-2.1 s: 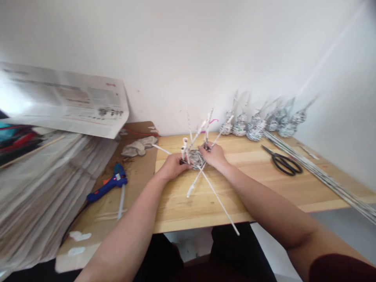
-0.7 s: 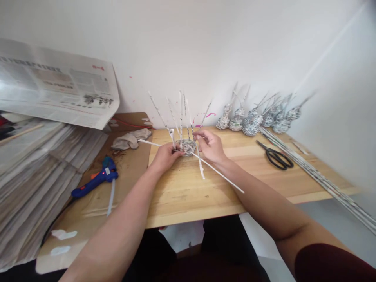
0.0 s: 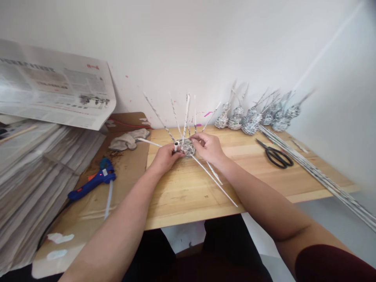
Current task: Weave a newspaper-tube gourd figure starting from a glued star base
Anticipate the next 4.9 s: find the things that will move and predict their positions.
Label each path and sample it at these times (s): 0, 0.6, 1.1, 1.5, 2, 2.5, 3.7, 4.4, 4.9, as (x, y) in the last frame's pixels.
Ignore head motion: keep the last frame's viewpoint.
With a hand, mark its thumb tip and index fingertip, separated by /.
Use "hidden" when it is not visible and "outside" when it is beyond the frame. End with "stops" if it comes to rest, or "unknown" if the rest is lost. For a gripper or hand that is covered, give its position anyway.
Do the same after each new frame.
unfinished woven newspaper-tube base with spokes: (186, 146) (184, 149) (184, 148) (181, 144) (183, 147) (184, 148) (182, 148) (182, 145) (178, 117)
left hand: (183, 154)/(182, 155) (183, 155)/(184, 152) (182, 153)/(183, 153) (180, 149)/(181, 149) (181, 150)/(180, 150) (182, 151)/(181, 151) (181, 156)/(183, 151) (184, 152)/(184, 151) (178, 125)/(176, 124)
right hand: (192, 140)/(189, 140) (189, 156)/(183, 151) (189, 154)/(184, 150) (185, 155)/(177, 139) (184, 151)/(183, 151) (185, 152)/(186, 152) (184, 154)/(186, 152) (182, 153)/(186, 152) (147, 203)/(153, 204)

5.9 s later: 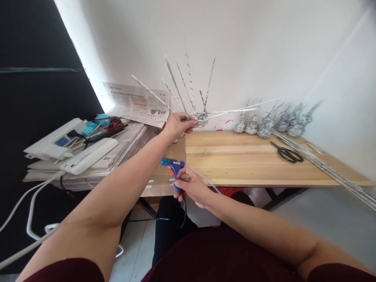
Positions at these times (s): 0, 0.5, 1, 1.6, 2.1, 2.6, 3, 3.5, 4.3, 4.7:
unfinished woven newspaper-tube base with spokes: (200, 119) (211, 135) (217, 146) stops
blue hot glue gun: (175, 168) (274, 167) (246, 157) (235, 156) (232, 160) (227, 163) stops
left hand: (200, 122)/(194, 122) (212, 138)/(207, 138) (215, 149)/(215, 149) (215, 148)/(215, 150) (216, 149)/(215, 151) (216, 150)/(216, 148) (216, 150)/(214, 149) stops
right hand: (172, 181)/(179, 177) (268, 183)/(265, 180) (242, 159)/(243, 163) (232, 160)/(232, 162) (228, 162)/(228, 162) (225, 166)/(226, 164) (227, 168)/(227, 166) stops

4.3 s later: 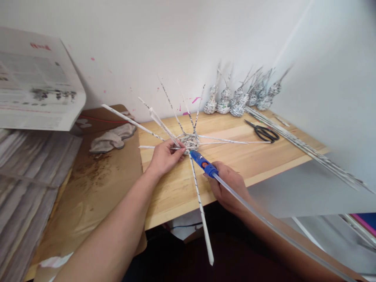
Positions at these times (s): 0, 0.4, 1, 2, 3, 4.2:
unfinished woven newspaper-tube base with spokes: (189, 143) (189, 142) (189, 142) (186, 139) (135, 119) (202, 161)
blue hot glue gun: (204, 164) (204, 165) (204, 164) (230, 163) (96, 201) (89, 213)
left hand: (189, 149)/(184, 148) (189, 149)/(184, 148) (188, 149)/(184, 148) (186, 146)/(181, 145) (126, 137)/(119, 133) (200, 175)/(192, 170)
right hand: (210, 174)/(209, 170) (210, 174)/(209, 171) (211, 174)/(210, 171) (225, 175)/(220, 171) (57, 221)/(28, 244) (225, 187)/(209, 181)

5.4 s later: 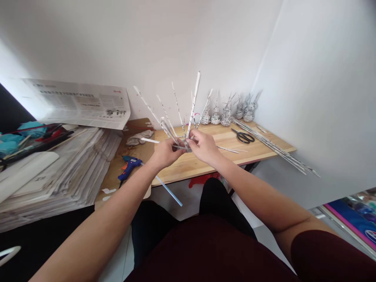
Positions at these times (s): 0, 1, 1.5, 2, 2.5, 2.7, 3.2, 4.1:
right hand: (187, 140)/(187, 140) (183, 148)/(185, 147) (183, 148)/(185, 148) (183, 150)/(186, 150) stops

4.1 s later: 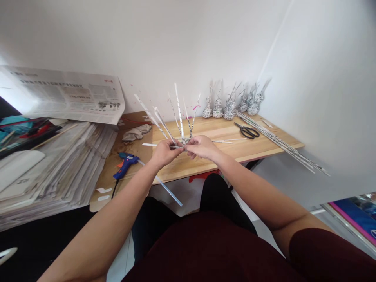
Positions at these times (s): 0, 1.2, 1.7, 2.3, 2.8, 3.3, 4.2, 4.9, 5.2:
unfinished woven newspaper-tube base with spokes: (184, 143) (182, 145) (178, 148) (177, 146) (177, 148) (180, 144) (182, 146) stops
left hand: (186, 150)/(181, 148) (179, 154)/(181, 146) (165, 156)/(170, 149) (194, 153)/(201, 144) (155, 157)/(156, 150) (176, 152)/(178, 150) (177, 154)/(178, 154) (183, 156)/(183, 153) (183, 153)/(184, 153)
right hand: (185, 148)/(187, 149) (193, 160)/(191, 161) (195, 160)/(193, 159) (196, 149)/(195, 144) (200, 146)/(199, 141) (215, 140)/(212, 140) (189, 152)/(190, 155) stops

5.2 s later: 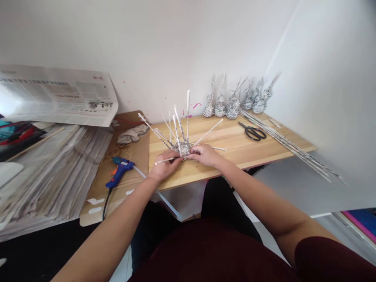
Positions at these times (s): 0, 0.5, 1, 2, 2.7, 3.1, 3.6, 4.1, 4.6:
left hand: (182, 158)/(183, 158) (182, 157)/(181, 159) (182, 158)/(181, 161) (183, 159)/(188, 151) (181, 158)/(188, 154) (182, 158)/(188, 157) (184, 159)/(187, 158) (188, 160)/(188, 158) (186, 154)/(187, 153)

